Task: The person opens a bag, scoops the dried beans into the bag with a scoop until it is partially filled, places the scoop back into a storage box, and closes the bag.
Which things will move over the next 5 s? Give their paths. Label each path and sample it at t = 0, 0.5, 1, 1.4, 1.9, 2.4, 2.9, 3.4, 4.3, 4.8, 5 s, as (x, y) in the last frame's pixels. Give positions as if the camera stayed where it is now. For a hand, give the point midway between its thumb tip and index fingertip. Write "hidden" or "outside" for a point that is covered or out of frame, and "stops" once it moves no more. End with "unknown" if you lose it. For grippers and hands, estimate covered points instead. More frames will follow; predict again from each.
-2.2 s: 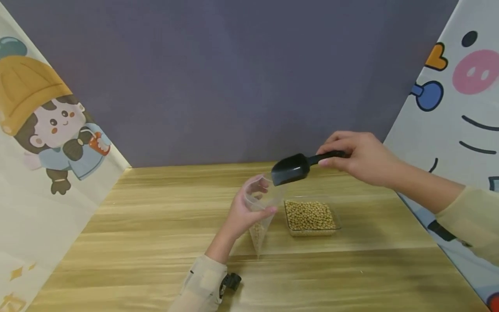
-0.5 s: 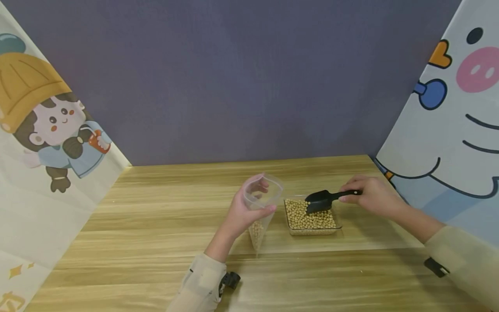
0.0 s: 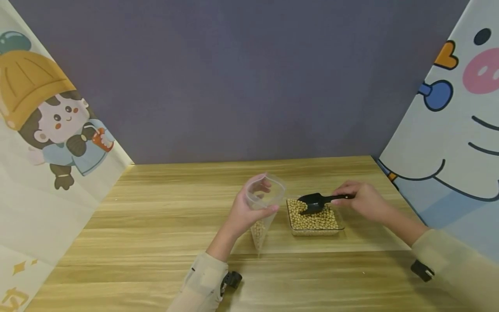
black plastic scoop: (317, 202) (311, 204) (316, 205) (323, 207) (325, 191) (319, 165) (300, 161) (291, 172) (290, 172) (317, 164) (330, 171)
clear plastic bag: (264, 211) (263, 212) (264, 212) (264, 212) (264, 212) (264, 212) (264, 212) (263, 213) (261, 214) (259, 210) (251, 211)
left hand: (274, 192) (274, 192) (275, 193) (274, 193) (275, 192) (276, 192) (276, 192) (277, 192) (275, 192) (269, 190) (260, 191)
right hand: (335, 200) (327, 205) (334, 205) (342, 206) (348, 192) (344, 164) (327, 156) (315, 165) (314, 164) (346, 159) (360, 166)

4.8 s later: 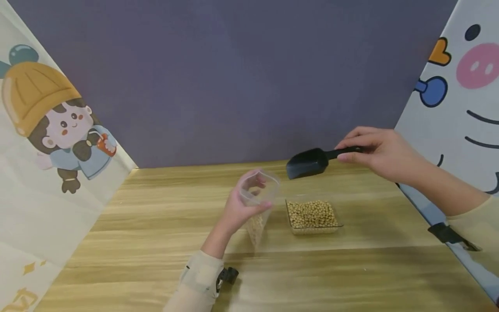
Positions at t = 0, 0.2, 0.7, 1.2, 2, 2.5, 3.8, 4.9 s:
black plastic scoop: (313, 161) (326, 168) (345, 199) (334, 208) (316, 212) (314, 212) (324, 177) (287, 169)
clear plastic bag: (258, 208) (250, 209) (231, 213) (230, 214) (229, 215) (233, 217) (242, 213) (257, 217)
left hand: (268, 188) (258, 189) (236, 191) (235, 192) (236, 194) (240, 194) (251, 192) (270, 193)
right hand: (341, 156) (355, 163) (365, 195) (355, 206) (333, 214) (333, 215) (352, 179) (314, 164)

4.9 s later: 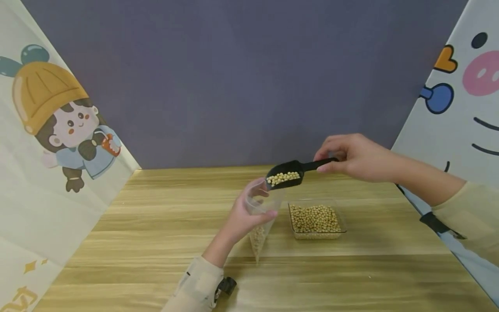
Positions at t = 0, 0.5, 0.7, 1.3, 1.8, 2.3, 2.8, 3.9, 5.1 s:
black plastic scoop: (292, 172) (287, 176) (287, 175) (302, 171) (338, 191) (341, 200) (330, 204) (314, 208) (317, 213)
right hand: (320, 168) (314, 172) (314, 171) (330, 166) (362, 186) (360, 198) (353, 203) (335, 211) (337, 215)

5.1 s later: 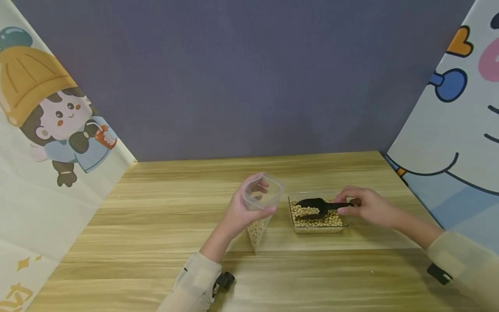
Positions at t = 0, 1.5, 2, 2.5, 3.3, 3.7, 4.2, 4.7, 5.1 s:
black plastic scoop: (319, 207) (314, 154) (300, 155) (286, 169) (282, 177) (278, 181) (302, 163) (341, 188) (344, 202)
right hand: (340, 209) (345, 154) (330, 152) (312, 163) (307, 169) (300, 169) (332, 155) (363, 182) (362, 197)

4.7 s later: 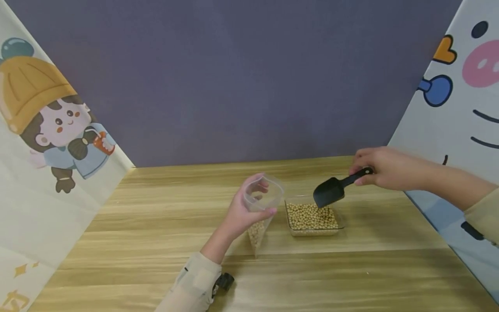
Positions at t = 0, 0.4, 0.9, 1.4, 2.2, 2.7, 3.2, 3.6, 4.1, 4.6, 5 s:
black plastic scoop: (334, 190) (338, 204) (330, 207) (321, 210) (326, 205) (325, 188) (316, 163) (306, 161) (298, 169) (293, 180) (315, 181)
clear plastic bag: (260, 212) (262, 212) (262, 212) (263, 212) (262, 213) (261, 214) (271, 201) (271, 201) (272, 203) (267, 210) (267, 208)
left hand: (272, 193) (273, 193) (273, 193) (275, 194) (272, 195) (271, 195) (280, 184) (282, 183) (284, 185) (280, 191) (280, 190)
right hand: (355, 184) (355, 199) (348, 205) (342, 211) (351, 207) (352, 194) (341, 165) (333, 161) (322, 167) (316, 175) (339, 177)

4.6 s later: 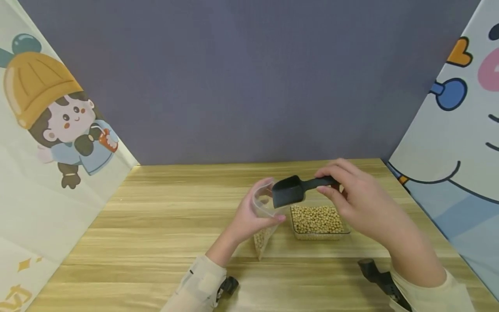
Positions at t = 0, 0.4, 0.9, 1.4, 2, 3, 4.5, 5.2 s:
black plastic scoop: (294, 190) (320, 190) (346, 202) (333, 205) (322, 209) (330, 207) (295, 182) (313, 173)
right hand: (319, 185) (347, 187) (370, 198) (353, 202) (340, 208) (351, 203) (317, 176) (339, 165)

